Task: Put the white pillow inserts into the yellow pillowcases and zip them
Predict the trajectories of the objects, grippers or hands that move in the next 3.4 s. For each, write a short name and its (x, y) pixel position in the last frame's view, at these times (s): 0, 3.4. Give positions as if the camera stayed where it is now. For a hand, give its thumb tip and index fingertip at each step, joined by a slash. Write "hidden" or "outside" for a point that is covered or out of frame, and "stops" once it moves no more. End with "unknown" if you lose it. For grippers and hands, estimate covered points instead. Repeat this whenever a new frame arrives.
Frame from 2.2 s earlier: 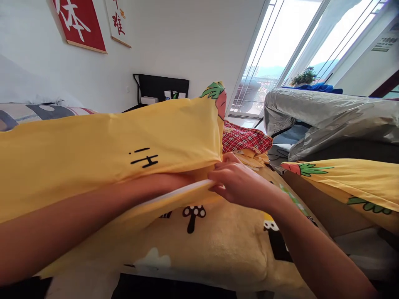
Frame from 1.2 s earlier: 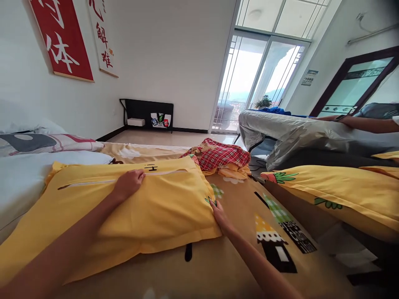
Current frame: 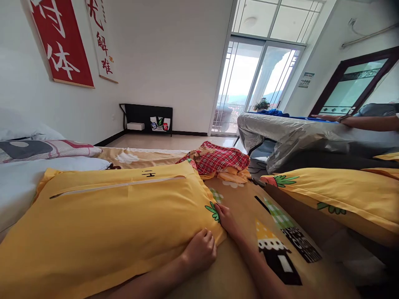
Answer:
left hand: (214, 249)/(209, 246) (190, 206)/(193, 195)
right hand: (214, 204)/(212, 210) (211, 212)/(208, 211)

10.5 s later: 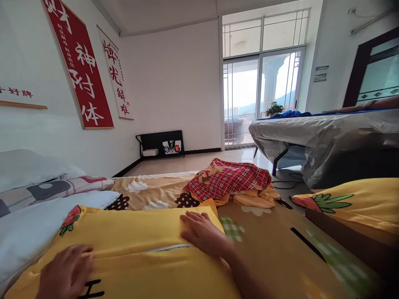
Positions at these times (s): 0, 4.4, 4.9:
yellow "Hi" pillowcase with insert: (134, 253) (129, 283) (133, 277)
right hand: (182, 232)/(179, 218) (212, 209)/(210, 212) (218, 201)/(220, 203)

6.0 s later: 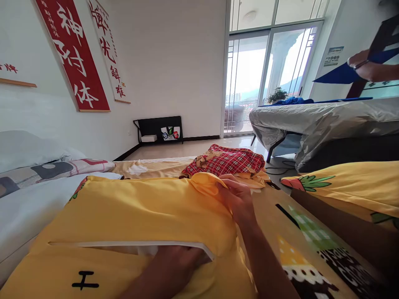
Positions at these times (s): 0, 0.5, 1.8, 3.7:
yellow "Hi" pillowcase with insert: (137, 237) (139, 237) (137, 236) (105, 260)
left hand: (204, 254)/(206, 254) (200, 246)/(212, 245) (203, 267)/(214, 257) unknown
right hand: (217, 184)/(214, 188) (217, 181)/(217, 166) (228, 183)/(219, 168) (201, 273)/(190, 220)

